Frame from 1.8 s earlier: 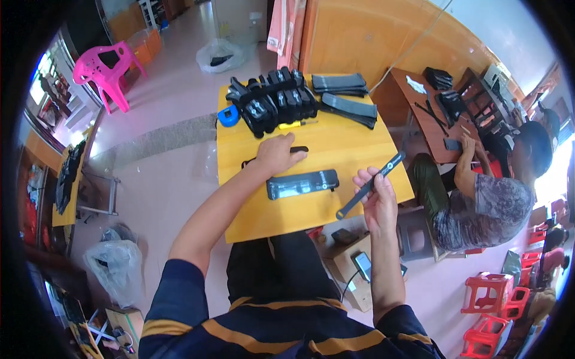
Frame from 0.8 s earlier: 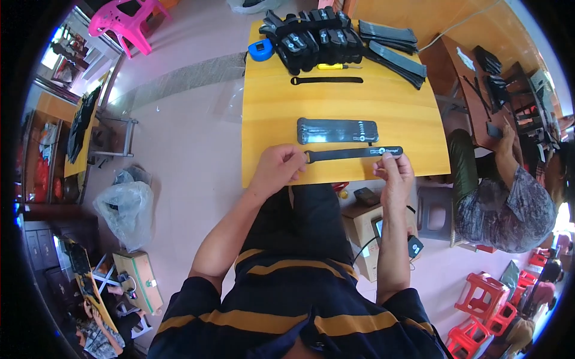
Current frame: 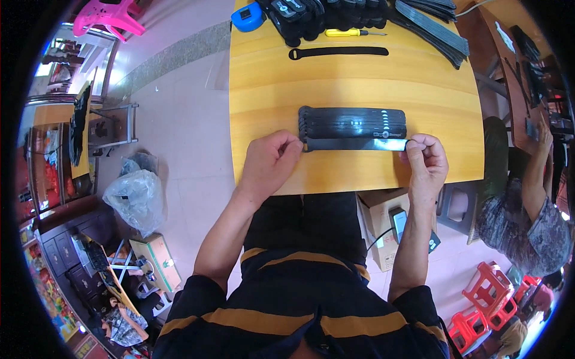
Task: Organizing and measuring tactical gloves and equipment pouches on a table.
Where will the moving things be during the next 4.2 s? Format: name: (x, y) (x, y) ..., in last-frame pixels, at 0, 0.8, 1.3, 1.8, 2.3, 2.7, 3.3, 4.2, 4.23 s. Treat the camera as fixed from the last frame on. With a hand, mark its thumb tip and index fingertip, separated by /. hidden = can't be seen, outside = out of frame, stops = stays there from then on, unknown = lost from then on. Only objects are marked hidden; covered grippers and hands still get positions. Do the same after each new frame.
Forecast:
black hook-and-loop strap with white logo: (355, 144) (348, 125) (346, 123) (347, 122) (346, 122) (345, 121) (346, 125) stops

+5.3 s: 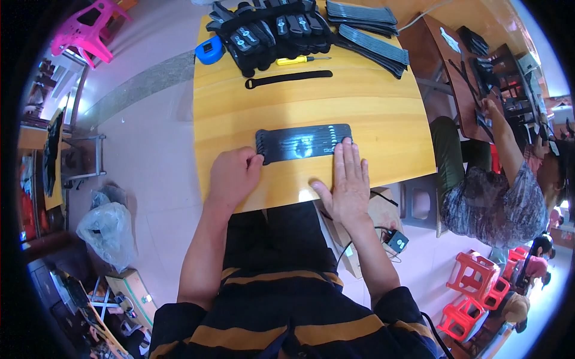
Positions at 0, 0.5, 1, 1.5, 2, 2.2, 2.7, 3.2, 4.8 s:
black hook-and-loop strap with white logo: (304, 153) (302, 182) stops
black hook-and-loop strap with white logo: (288, 77) (288, 77) (288, 77) (288, 77) (288, 77) (288, 77) (288, 77) (288, 77) (275, 229)
left hand: (260, 157)/(252, 165) (244, 151)/(248, 163) (239, 146)/(247, 156) (238, 144)/(246, 155) (237, 144)/(245, 155) (235, 146)/(244, 156) (232, 150)/(243, 158) (248, 125)/(246, 121) (256, 221)/(252, 217)
right hand: (312, 182)/(342, 146) (319, 177)/(355, 145) (267, 186)/(281, 141) (318, 163)/(352, 131) (316, 158)/(346, 123) (322, 150)/(358, 118) (261, 133)/(295, 97) (361, 118)/(388, 107) (282, 235)/(284, 216)

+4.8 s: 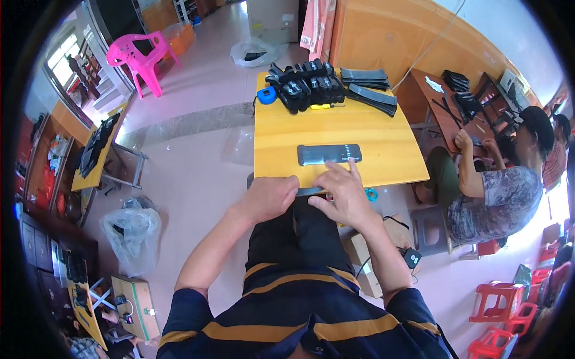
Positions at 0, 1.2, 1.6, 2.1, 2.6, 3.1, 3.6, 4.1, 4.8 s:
black hook-and-loop strap with white logo: (310, 191) (330, 173) (329, 169) stops
left hand: (296, 191)/(293, 190) (295, 174)/(295, 174) (295, 170)/(296, 168) stops
right hand: (314, 200)/(316, 187) (357, 172)/(359, 174) (361, 166)/(359, 166) (364, 165)/(364, 162) stops

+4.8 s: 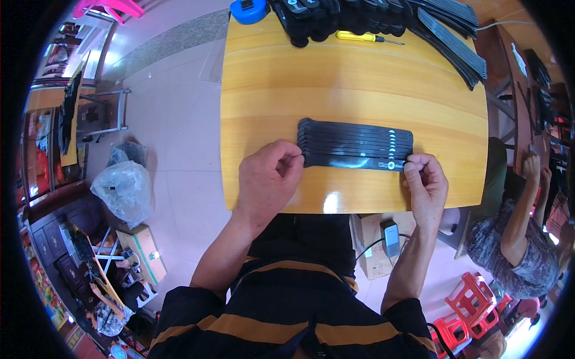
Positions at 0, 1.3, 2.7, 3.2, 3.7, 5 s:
left hand: (298, 159)/(296, 157) (297, 155)/(294, 153) (271, 175)/(272, 171) (290, 161)/(293, 150) (293, 166)/(297, 151) (303, 167)/(300, 144)
right hand: (408, 162)/(409, 160) (367, 183)/(382, 167) (303, 187)/(323, 138) (341, 185)/(370, 140) (341, 189)/(368, 146) (339, 194)/(368, 148)

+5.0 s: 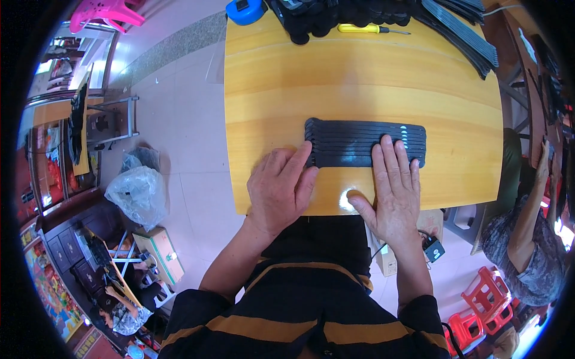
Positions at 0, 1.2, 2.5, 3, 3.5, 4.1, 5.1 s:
small bunch of black straps stuck together: hidden hidden hidden (362, 216) (344, 235) (349, 243) (331, 242)
left hand: (312, 170)/(308, 146) (310, 164)/(303, 136) outside (318, 249)/(320, 231) (290, 271)/(291, 264) (284, 273)/(282, 278) (278, 271)/(277, 276)
right hand: (351, 195)/(379, 147) (352, 190)/(379, 143) (358, 187)/(383, 144) (347, 220)/(336, 215) (305, 249)/(299, 234) (297, 260)/(301, 244) (289, 264)/(293, 252)

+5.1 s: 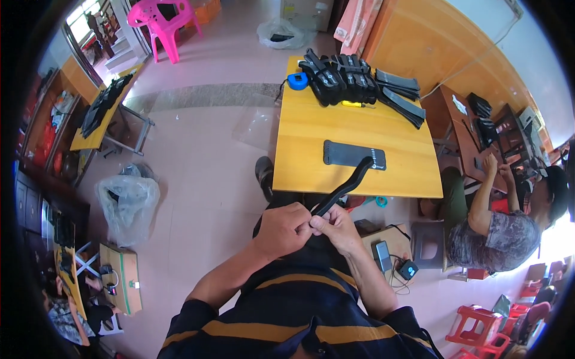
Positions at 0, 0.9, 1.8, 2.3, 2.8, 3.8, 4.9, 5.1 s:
small bunch of black straps stuck together: (345, 188) (344, 203) (342, 202) (357, 205) (361, 208) (358, 199) (345, 200) (354, 200)
left hand: (305, 221)/(305, 223) (313, 222)/(314, 221) (311, 220)/(310, 219) (323, 226)/(327, 214) (330, 227)/(336, 224) (328, 238)/(326, 238) (323, 244)/(319, 242) (327, 242)/(326, 239)
right hand: (312, 218)/(313, 214) (328, 216)/(324, 217) (334, 213)/(326, 213) (340, 208)/(337, 208) (356, 218)/(342, 218) (331, 241)/(338, 221) (329, 247)/(327, 226) (331, 241)/(332, 221)

